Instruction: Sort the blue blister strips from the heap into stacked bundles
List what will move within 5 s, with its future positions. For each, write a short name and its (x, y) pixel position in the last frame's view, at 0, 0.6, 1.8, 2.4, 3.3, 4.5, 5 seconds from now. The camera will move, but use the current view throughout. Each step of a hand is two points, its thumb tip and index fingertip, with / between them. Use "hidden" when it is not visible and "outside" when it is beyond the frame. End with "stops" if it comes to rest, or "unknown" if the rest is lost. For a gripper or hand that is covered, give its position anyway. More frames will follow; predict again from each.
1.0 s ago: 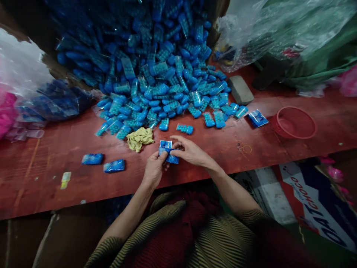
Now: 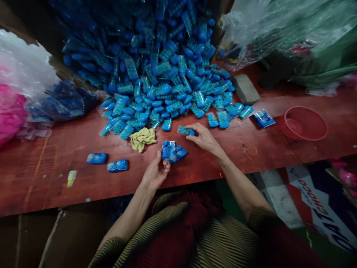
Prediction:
blue blister pack with clear cover: (187, 131) (183, 153) (170, 163) (172, 166) (170, 161) (118, 148) (118, 148)
blue printed wrapper sleeve: (169, 153) (168, 153) (163, 155) (169, 161) (167, 159) (118, 148) (118, 148)
left hand: (162, 148)/(162, 157) (162, 149)/(163, 158) (167, 153)/(169, 153) (170, 168)/(178, 164) (168, 160)/(174, 160) (160, 155)/(166, 144) (163, 157)/(167, 146)
right hand: (186, 137)/(183, 128) (184, 156)/(178, 149) (171, 169)/(171, 151) (175, 181)/(167, 150) (178, 166)/(170, 152) (172, 151)/(168, 141) (169, 158)/(167, 149)

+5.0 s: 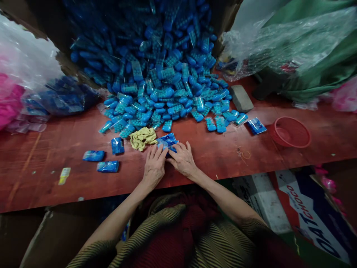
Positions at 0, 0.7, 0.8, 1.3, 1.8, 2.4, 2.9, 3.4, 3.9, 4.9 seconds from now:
yellow cloth: (143, 138) (145, 134) (146, 133) (130, 125) (146, 126) (77, 122) (86, 123) (122, 124) (132, 127) (133, 133)
stack of blue wrapper sleeves: (168, 141) (166, 144) (166, 143) (167, 142) (169, 144) (160, 144) (154, 140) (154, 140) (162, 144) (167, 143)
left hand: (163, 157)/(167, 147) (146, 141)/(148, 139) (145, 142)/(147, 140) (130, 137)/(129, 135) (142, 138)/(143, 136) (82, 131)/(78, 130) (87, 133)/(85, 131) (126, 135)/(128, 132) (139, 139)/(142, 133) (158, 160)/(159, 158)
right hand: (168, 158)/(167, 150) (172, 145)/(169, 141) (173, 146)/(169, 143) (176, 149)/(172, 146) (186, 145)/(187, 152) (169, 147)/(167, 147) (117, 136)/(117, 137) (136, 122)/(137, 124) (162, 139)/(165, 140) (170, 155)/(169, 154)

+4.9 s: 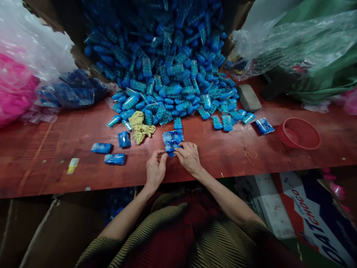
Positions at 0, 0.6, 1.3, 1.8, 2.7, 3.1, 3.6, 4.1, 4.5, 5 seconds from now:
blue printed wrapper sleeve: hidden hidden (173, 150) (171, 157) (175, 152) (175, 157) (178, 159) (174, 160) (173, 157) (175, 161)
blue blister pack with clear cover: (217, 122) (217, 122) (217, 122) (217, 122) (217, 122) (205, 131) (207, 135) (203, 134) (195, 155) (191, 163)
left hand: (164, 155)/(165, 153) (142, 137)/(141, 128) (167, 154)/(166, 144) (173, 158)/(171, 156) (175, 153)/(175, 156) (170, 154)/(171, 160) (178, 160)/(176, 160) (170, 154)/(171, 161) (167, 155)/(170, 160) (170, 157)/(170, 162)
right hand: (176, 151)/(174, 150) (146, 132)/(144, 133) (175, 145)/(174, 145) (177, 155)/(173, 151) (194, 135)/(194, 136) (206, 136)/(206, 130) (181, 157)/(178, 147) (202, 138)/(203, 130) (195, 159)/(190, 150) (192, 167)/(186, 158)

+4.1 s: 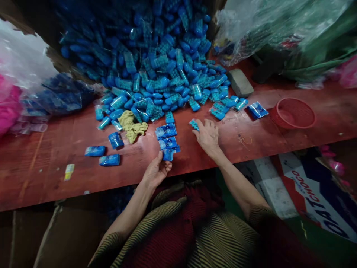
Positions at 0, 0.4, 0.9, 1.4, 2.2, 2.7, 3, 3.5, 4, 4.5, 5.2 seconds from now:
blue printed wrapper sleeve: (168, 155) (167, 152) (169, 155) (169, 154) (165, 154) (169, 157) (168, 157) (167, 157) (168, 160) (170, 160) (152, 156)
blue blister pack with clear cover: (195, 125) (185, 146) (183, 155) (181, 156) (172, 158) (172, 161) (171, 160) (170, 160) (172, 162) (173, 162) (154, 158)
left hand: (164, 149)/(165, 156) (161, 150)/(165, 155) (163, 152)/(165, 157) (161, 152)/(164, 159) (166, 154)/(166, 150) (171, 159)/(173, 152) (170, 160)/(173, 155) (172, 158)/(173, 152) (172, 160)/(177, 157) (173, 162)/(176, 159) (147, 153)/(155, 154)
right hand: (195, 130)/(196, 121) (187, 151)/(182, 142) (185, 159)/(178, 151) (184, 160)/(177, 152) (176, 162)/(171, 147) (174, 174)/(168, 143) (174, 170)/(168, 144) (173, 168)/(171, 140) (176, 173)/(171, 141) (178, 172)/(169, 144) (171, 166)/(166, 147)

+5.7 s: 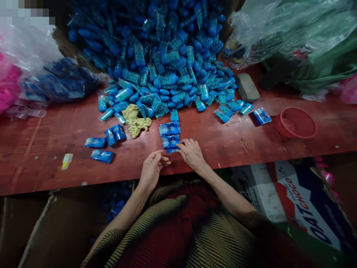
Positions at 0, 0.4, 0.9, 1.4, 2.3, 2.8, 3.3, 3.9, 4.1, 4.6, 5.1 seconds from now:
blue printed wrapper sleeve: (172, 150) (171, 149) (168, 140) (170, 146) (170, 144) (169, 143) (167, 142) (168, 145) (166, 145) (168, 150) (174, 149)
left hand: (163, 153)/(163, 152) (167, 151)/(166, 142) (164, 132)/(167, 125) (165, 145)/(165, 137) (173, 156)/(173, 150) (170, 155)/(171, 148) (168, 152)/(169, 144) (166, 153)/(162, 143) (170, 152)/(167, 146) (172, 151)/(170, 152) (181, 150)/(179, 147)
right hand: (179, 148)/(176, 147) (178, 148)/(178, 150) (170, 134)/(170, 136) (172, 145)/(172, 145) (174, 145)/(171, 141) (173, 147)/(170, 144) (174, 144)/(172, 141) (173, 142)/(172, 142) (173, 147)/(169, 145) (173, 146)/(174, 151) (178, 142)/(182, 153)

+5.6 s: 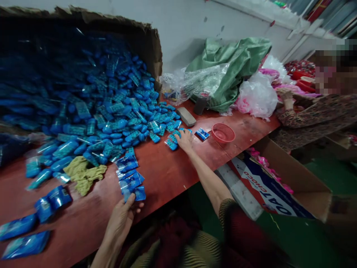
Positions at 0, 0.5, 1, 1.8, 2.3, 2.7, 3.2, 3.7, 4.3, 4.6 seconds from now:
blue printed wrapper sleeve: (134, 194) (132, 198) (135, 201) (129, 199) (128, 198) (126, 198) (123, 196) (120, 195) (126, 196) (131, 202)
blue blister pack with clear cover: (174, 139) (154, 161) (150, 164) (152, 163) (142, 192) (141, 194) (138, 193) (134, 199) (133, 203) (135, 206)
blue blister pack with clear cover: (171, 144) (144, 171) (125, 179) stops
blue blister pack with clear cover: hidden (157, 155) (150, 159) stops
left hand: (139, 193)/(138, 194) (132, 195)/(132, 204) (134, 200)/(134, 202) (127, 200)/(125, 206) (126, 196)/(127, 204) (118, 198)/(122, 203) (121, 197)/(127, 199) (125, 194)/(125, 195) (131, 200)/(137, 192) (136, 204)/(142, 203)
right hand: (176, 134)/(179, 131) (158, 157)/(159, 152) (137, 195)/(136, 185) (155, 166)/(152, 160) (146, 194)/(142, 183) (144, 197)/(142, 186) (141, 199)/(138, 189) (141, 201)/(139, 192) (137, 214)/(137, 184) (139, 220)/(131, 189)

